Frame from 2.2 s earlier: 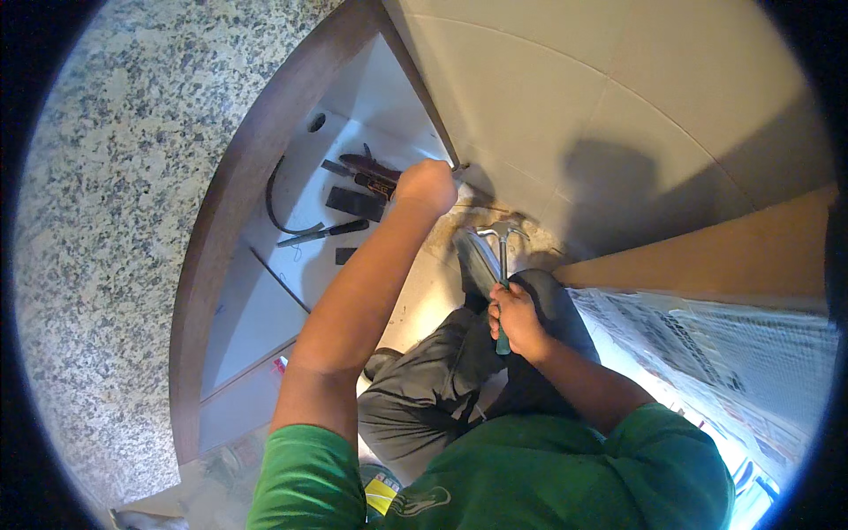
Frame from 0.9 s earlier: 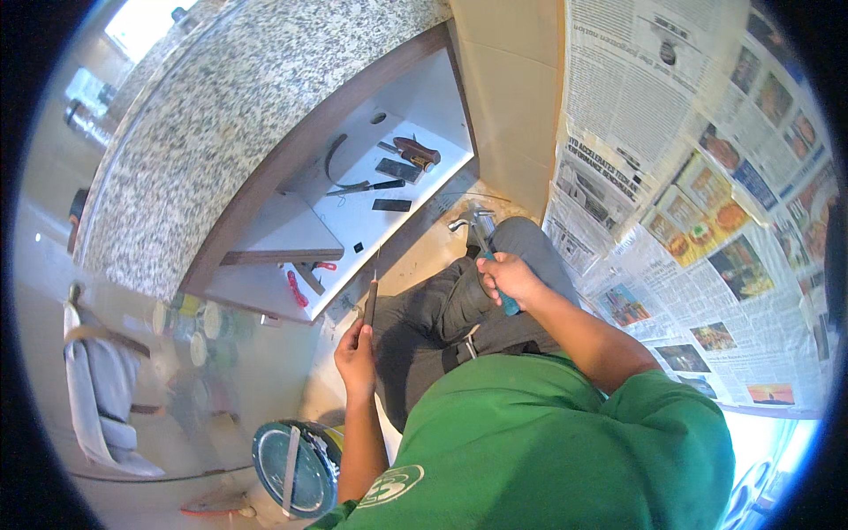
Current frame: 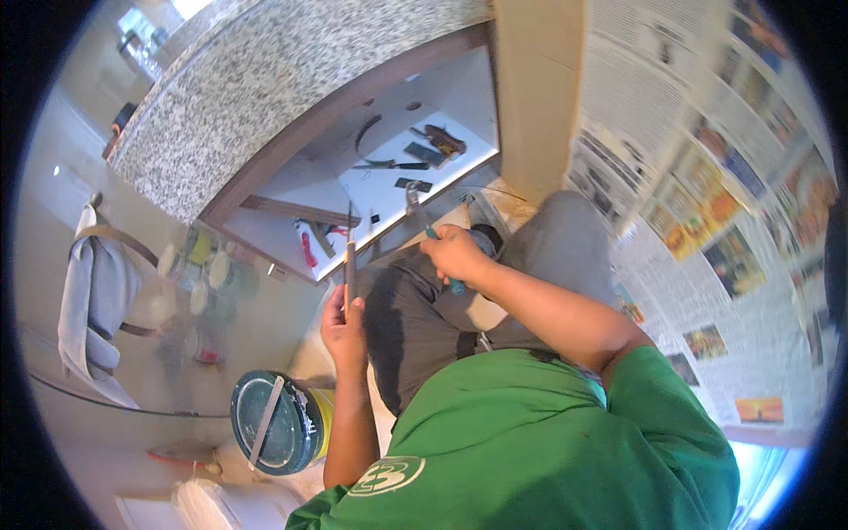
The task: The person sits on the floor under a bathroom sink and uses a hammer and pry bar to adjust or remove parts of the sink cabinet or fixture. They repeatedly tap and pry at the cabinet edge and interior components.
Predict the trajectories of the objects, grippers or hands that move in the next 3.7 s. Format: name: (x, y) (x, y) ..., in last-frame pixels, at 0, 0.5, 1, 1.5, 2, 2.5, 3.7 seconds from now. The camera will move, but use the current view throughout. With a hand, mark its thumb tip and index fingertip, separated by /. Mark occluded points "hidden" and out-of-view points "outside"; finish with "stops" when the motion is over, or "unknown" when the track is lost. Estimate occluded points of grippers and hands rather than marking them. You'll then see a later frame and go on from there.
claw hammer with green handle: (431, 233) (402, 206) (392, 212) (402, 214) stops
yellow and black utility knife: (350, 265) (370, 206) (375, 192) (402, 176) (402, 174) (398, 181) (401, 196)
left hand: (357, 301)/(342, 289) (374, 244)/(357, 223) (384, 211)/(370, 202) (407, 208)/(393, 199) (414, 226)/(395, 206) (332, 171)/(304, 132) (341, 190)/(340, 190)
right hand: (423, 246)/(432, 250) (416, 225)/(418, 219) (403, 231)/(404, 225) (420, 204)/(422, 205) (394, 208)/(395, 216) (421, 203)/(421, 209) (427, 208)/(426, 192)

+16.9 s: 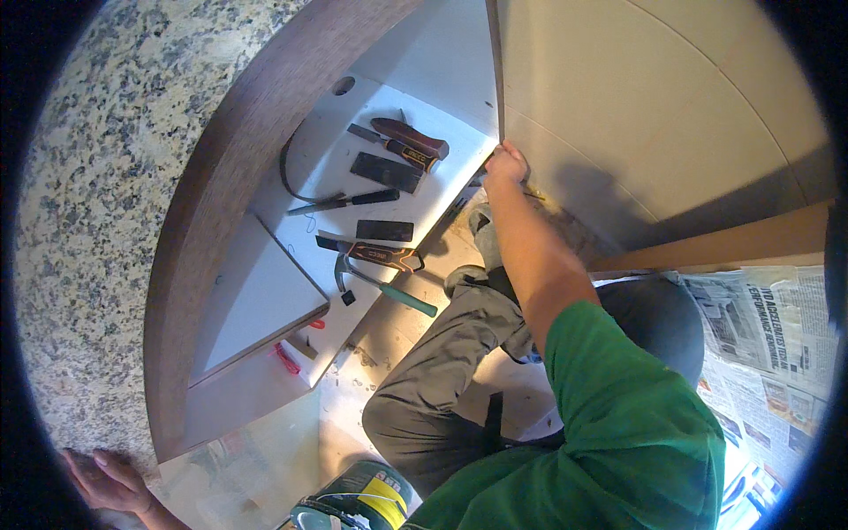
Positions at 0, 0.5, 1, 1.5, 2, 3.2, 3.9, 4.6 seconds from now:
claw hammer with green handle: (382, 286) (382, 286) (380, 282) (354, 276) (412, 249) (507, 193) (498, 185) (507, 191)
right hand: (499, 145)/(504, 140) (502, 150)/(503, 150) (407, 299)/(405, 277) (378, 287)/(377, 273) (401, 269)/(403, 266) (492, 187)/(485, 187) (482, 181)/(475, 179) (490, 188)/(487, 189)

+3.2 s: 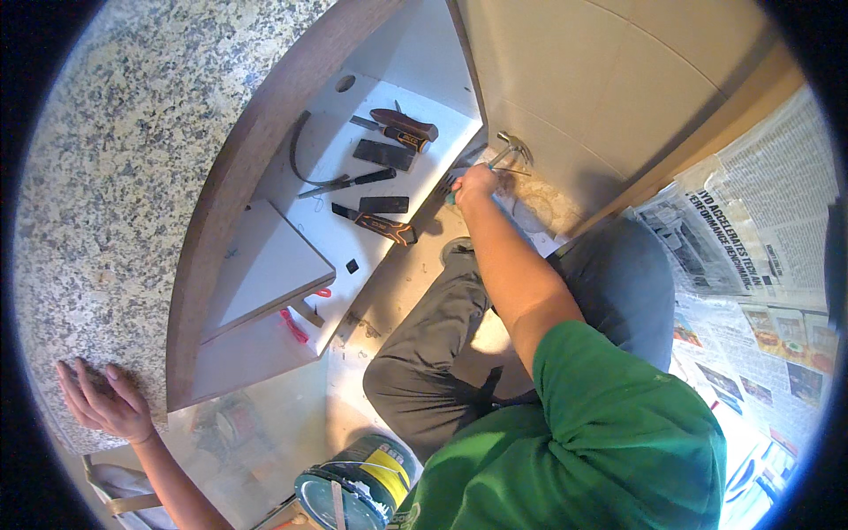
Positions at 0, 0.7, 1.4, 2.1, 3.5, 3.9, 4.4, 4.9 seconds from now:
claw hammer with green handle: (488, 167) (479, 160) (489, 167) (480, 160) (483, 199) (470, 218) (454, 235) (450, 235)
right hand: (476, 165)/(470, 166) (467, 160)/(461, 159) (476, 167)/(474, 169) (482, 165)/(481, 165) (471, 200)/(474, 204) (472, 228)/(480, 224) (466, 249)/(466, 244) (447, 258)/(448, 254)

